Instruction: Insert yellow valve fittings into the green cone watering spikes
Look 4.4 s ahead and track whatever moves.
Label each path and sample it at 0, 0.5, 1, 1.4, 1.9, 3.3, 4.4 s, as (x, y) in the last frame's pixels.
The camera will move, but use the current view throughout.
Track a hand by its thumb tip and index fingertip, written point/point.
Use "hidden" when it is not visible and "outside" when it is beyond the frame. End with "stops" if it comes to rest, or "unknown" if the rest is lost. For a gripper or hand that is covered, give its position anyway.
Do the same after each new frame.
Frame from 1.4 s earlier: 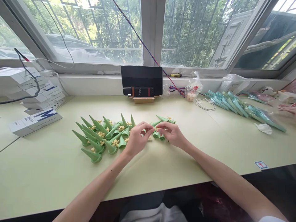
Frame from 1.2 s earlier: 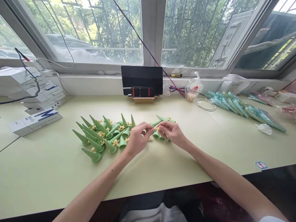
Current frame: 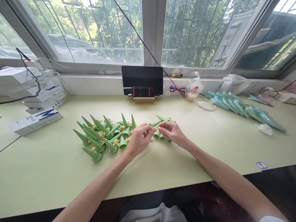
green cone watering spike: (145, 133) (144, 131) (145, 132) (144, 129) (149, 131) (147, 124) (150, 125)
left hand: (155, 129)/(155, 135) (149, 130)/(147, 130) (148, 132)/(149, 130) (147, 129)/(150, 127) (151, 126)/(153, 124) (151, 126)/(152, 123) (155, 131)/(155, 120)
right hand: (158, 129)/(157, 130) (162, 124)/(161, 125) (162, 124)/(161, 125) (162, 125)/(161, 126) (162, 125)/(161, 126) (159, 130)/(159, 130) (158, 130)/(157, 130)

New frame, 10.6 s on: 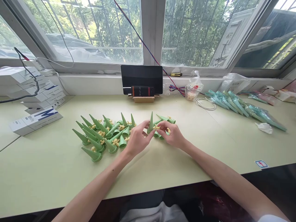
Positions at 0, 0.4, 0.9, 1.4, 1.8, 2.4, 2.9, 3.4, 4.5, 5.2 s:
right hand: (157, 130)/(157, 129) (158, 129)/(158, 129) (158, 129)/(158, 129) (158, 128)/(158, 132) (158, 129)/(157, 130) (157, 130)/(157, 131) (157, 130)/(157, 132) (158, 129)/(159, 134) (159, 129)/(160, 135) (160, 125)/(160, 131)

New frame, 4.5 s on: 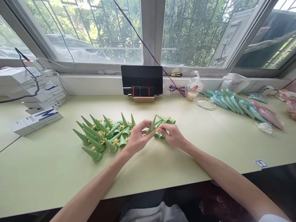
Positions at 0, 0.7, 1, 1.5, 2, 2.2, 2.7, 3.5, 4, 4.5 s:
green cone watering spike: (152, 126) (152, 124) (142, 115) hidden hidden hidden hidden hidden hidden hidden
left hand: (156, 131)/(156, 127) (156, 131)/(155, 121) (147, 123)/(143, 110) (124, 128)/(123, 129) (126, 131)/(124, 131) (128, 128)/(127, 127) (149, 124)/(156, 125) (152, 127)/(153, 129) (151, 127)/(152, 127) (151, 127)/(151, 128)
right hand: (159, 129)/(160, 135) (160, 125)/(160, 131) (163, 122)/(163, 131) (163, 121)/(163, 130) (163, 121)/(163, 130) (163, 121)/(164, 130) (160, 121)/(166, 126) (167, 118)/(166, 120) (169, 115)/(169, 116) (172, 114)/(171, 116)

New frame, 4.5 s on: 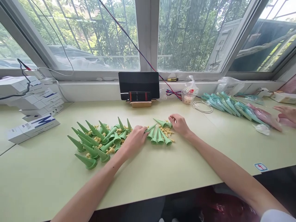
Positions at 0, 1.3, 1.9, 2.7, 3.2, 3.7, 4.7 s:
green cone watering spike: (150, 128) (144, 117) (147, 119) (142, 117) (144, 119) stops
left hand: (148, 132)/(149, 133) (144, 121)/(145, 121) (142, 124)/(147, 121) (140, 122)/(142, 113) (142, 125)/(146, 121) (143, 123)/(146, 121) (144, 123)/(145, 118)
right hand: (169, 118)/(169, 120) (166, 121)/(164, 120) (164, 122)/(164, 125) (145, 147)/(143, 144) (148, 146)/(146, 148) stops

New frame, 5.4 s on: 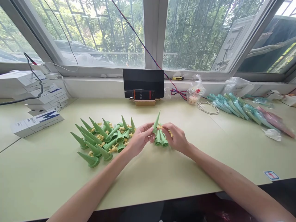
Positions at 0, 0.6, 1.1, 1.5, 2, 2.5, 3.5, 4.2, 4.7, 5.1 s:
left hand: (156, 128)/(159, 124) (156, 128)/(158, 124) (157, 128)/(157, 124) (157, 129)/(156, 124) (159, 131)/(157, 124) (159, 131)/(158, 124) (156, 126)/(155, 125) (159, 130)/(159, 126) (159, 134)/(160, 127) (158, 133)/(161, 127)
right hand: (164, 130)/(162, 130) (164, 130)/(161, 130) (165, 129)/(162, 129) (165, 129)/(163, 130) (165, 128)/(166, 132) (166, 127)/(168, 134) (160, 132)/(160, 129) (162, 130)/(161, 133) (164, 129)/(168, 136) (164, 129)/(167, 136)

